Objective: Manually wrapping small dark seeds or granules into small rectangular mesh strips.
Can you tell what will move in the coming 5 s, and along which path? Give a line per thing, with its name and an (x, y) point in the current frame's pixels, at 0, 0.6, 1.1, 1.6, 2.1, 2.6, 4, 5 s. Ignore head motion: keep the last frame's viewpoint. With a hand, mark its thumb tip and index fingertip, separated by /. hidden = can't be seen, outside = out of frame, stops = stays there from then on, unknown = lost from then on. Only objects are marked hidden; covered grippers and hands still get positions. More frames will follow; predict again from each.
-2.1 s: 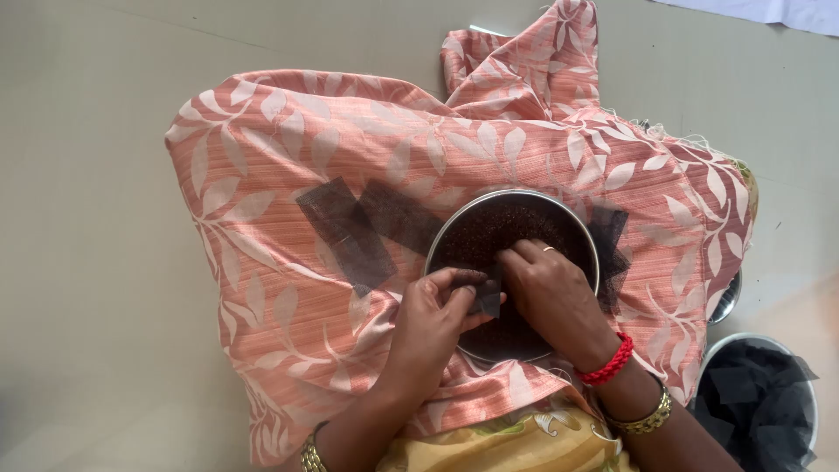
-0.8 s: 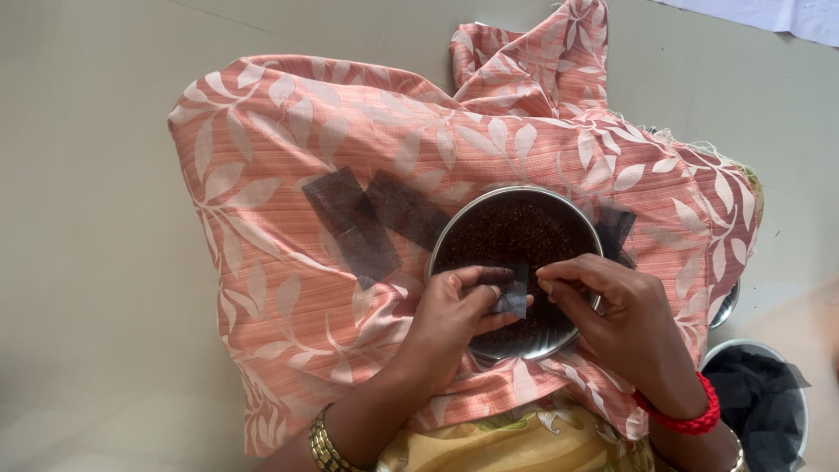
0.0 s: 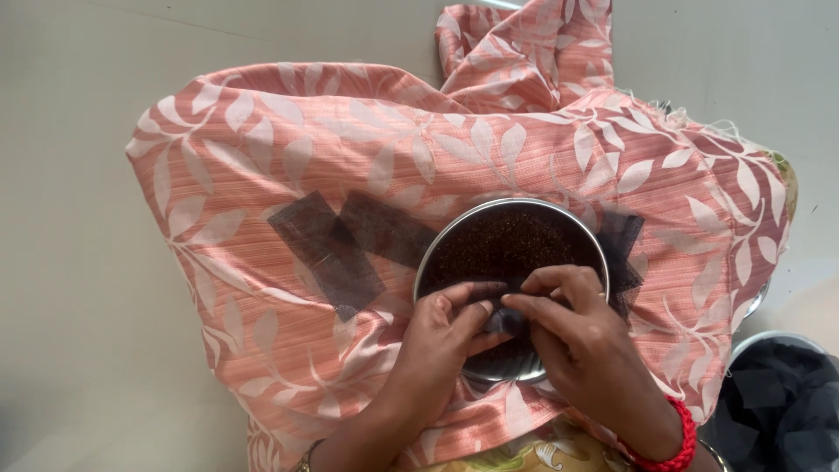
small black mesh strip: (505, 316) (498, 303) (497, 309) (503, 308) (507, 302) (509, 301) (518, 306) (531, 316)
left hand: (487, 301)/(507, 291) (483, 298)/(502, 288) (483, 298)/(500, 288) (485, 301)/(506, 291) (490, 297)/(505, 298) (492, 298)/(503, 301) (504, 311)/(511, 303) (521, 324)/(519, 306)
right hand: (535, 324)/(510, 298) (528, 309)/(528, 298) (521, 311)/(520, 296) (523, 329)/(518, 309) (521, 326)/(518, 313) (531, 307)/(529, 296) (538, 319)/(527, 302) (547, 324)/(539, 307)

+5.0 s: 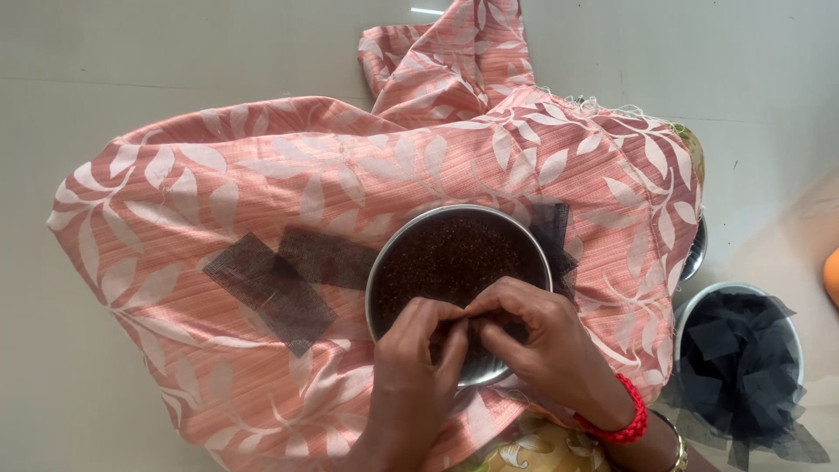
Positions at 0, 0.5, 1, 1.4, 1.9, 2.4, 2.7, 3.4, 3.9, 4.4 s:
small black mesh strip: (469, 323) (477, 319) (475, 322) (463, 324) (468, 330) (473, 337) (477, 341) (479, 339) (482, 338) hidden
left hand: (461, 332)/(456, 315) (466, 329)/(464, 315) (462, 327)/(466, 320) (462, 326)/(453, 323) (463, 329)/(463, 322) (458, 332)/(454, 317) (466, 340)/(462, 332) (470, 337)/(460, 322) (471, 343)/(456, 327) (482, 382)/(491, 366)
right hand: (486, 327)/(475, 311) (493, 327)/(478, 314) (488, 325)/(470, 315) (473, 323)/(467, 317) (480, 336)/(471, 327) (490, 361)/(458, 322) (493, 344)/(486, 337) (493, 344)/(472, 327) (498, 330)/(484, 279) (503, 332)/(489, 312)

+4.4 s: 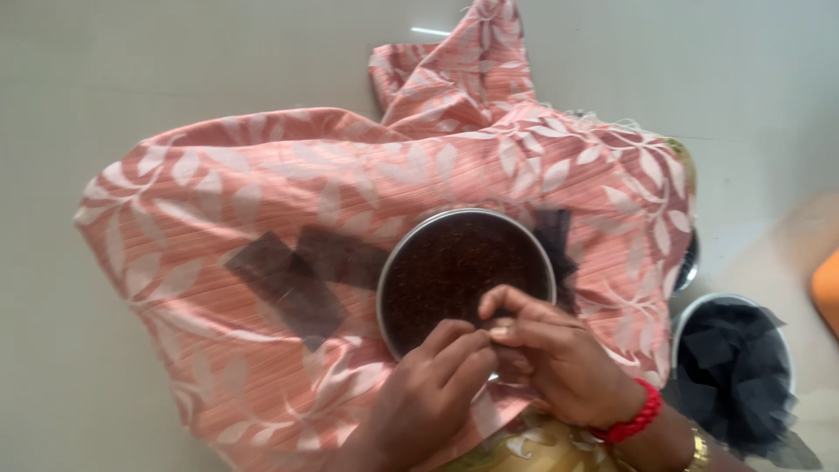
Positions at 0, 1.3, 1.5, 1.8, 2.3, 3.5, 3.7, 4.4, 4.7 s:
left hand: (482, 375)/(491, 358) (509, 414)/(521, 383) (492, 342)/(489, 328) (460, 326)/(467, 318) (445, 332)/(450, 318) (452, 316)/(452, 306) (463, 327)/(459, 322) (436, 310)/(453, 302) (450, 313)/(467, 305)
right hand: (502, 329)/(488, 311) (523, 348)/(504, 321) (651, 260)/(650, 236) (734, 229)/(742, 224) (505, 336)/(501, 289) (482, 323)/(474, 311) (477, 329)/(465, 312) (489, 309)/(480, 299) (482, 328)/(476, 315)

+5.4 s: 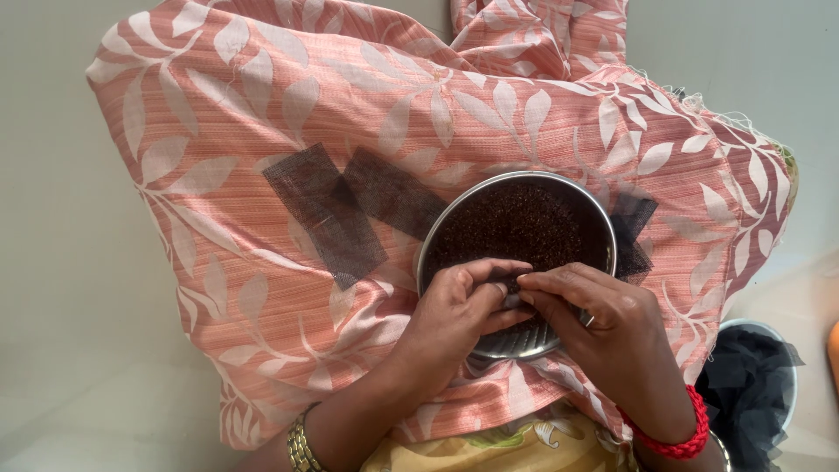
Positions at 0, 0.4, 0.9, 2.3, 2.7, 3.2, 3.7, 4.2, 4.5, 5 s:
small black mesh strip: (511, 290) (512, 291) (514, 291) (517, 286) (519, 285) (533, 278) (528, 278) (527, 284) (529, 287) (531, 292)
left hand: (505, 286)/(532, 273) (503, 285)/(532, 273) (505, 288)/(534, 273) (504, 277)/(523, 275) (508, 278)/(523, 275) (522, 282)/(533, 279) (513, 284)/(521, 276) (514, 290)/(522, 280) (522, 293)/(528, 277) (524, 295)/(531, 279)
right hand: (536, 300)/(531, 282) (536, 300)/(532, 282) (539, 301)/(535, 286) (538, 302)/(538, 286) (540, 297)/(541, 284) (549, 287)/(550, 274) (546, 290)/(548, 278) (538, 299)/(534, 280) stops

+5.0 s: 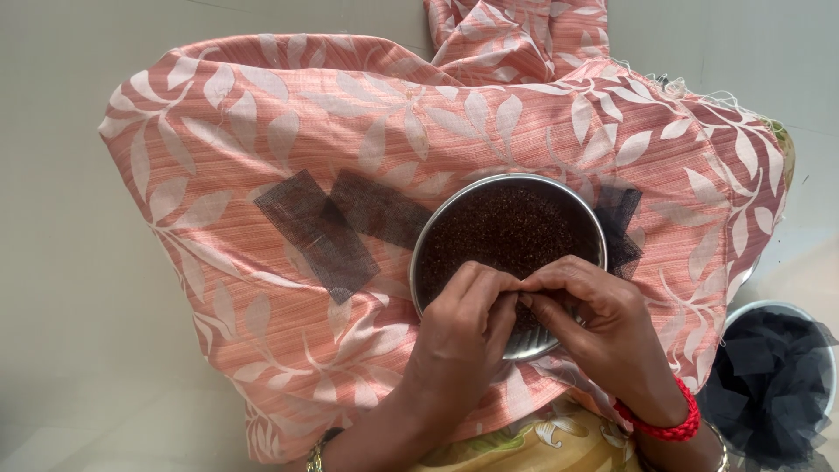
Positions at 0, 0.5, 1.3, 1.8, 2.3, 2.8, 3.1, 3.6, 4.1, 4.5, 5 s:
small black mesh strip: (520, 298) (536, 299) (539, 294) (538, 303) (532, 303) (523, 295) (532, 297) (523, 299) hidden hidden hidden
left hand: (512, 301)/(516, 286) (512, 306)/(518, 276) (521, 299)/(522, 282) (519, 303)/(516, 285) (518, 304)/(518, 280) (522, 298)/(520, 283) (523, 301)/(523, 286) (516, 301)/(513, 288) (514, 299)/(504, 282) (539, 325)/(535, 315) (517, 301)/(510, 278)
right hand: (535, 304)/(528, 289) (551, 303)/(541, 288) (551, 297)/(540, 284) (551, 301)/(537, 290) (545, 302)/(534, 291) (538, 302)/(526, 290) (544, 303)/(537, 293) (537, 308)/(539, 297) (540, 332)/(524, 302) (557, 300)/(556, 295) (542, 329)/(532, 302)

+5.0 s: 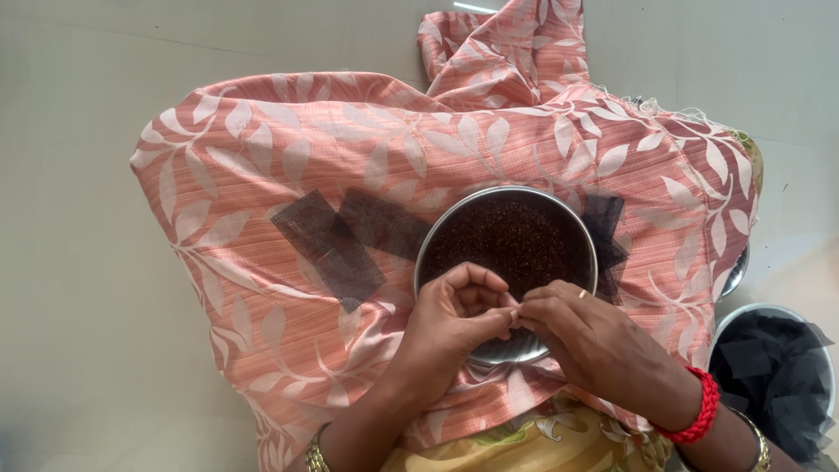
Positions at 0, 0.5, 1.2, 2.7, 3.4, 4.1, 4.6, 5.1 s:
small black mesh strip: hidden hidden hidden hidden (727, 238) (493, 286) (498, 301) (504, 308)
left hand: (511, 312)/(504, 291) (518, 320)/(508, 299) (524, 330)/(517, 309) (507, 300)/(515, 287) (524, 300)/(528, 290) (471, 284)/(475, 283) (475, 291)/(492, 283) (497, 294)/(512, 289)
right hand: (536, 337)/(524, 311) (536, 309)/(527, 277) (537, 313)/(532, 294) (718, 249)/(720, 222) (736, 260)/(744, 231) (542, 287)/(534, 269) (542, 301)/(535, 289) (528, 317)/(522, 292)

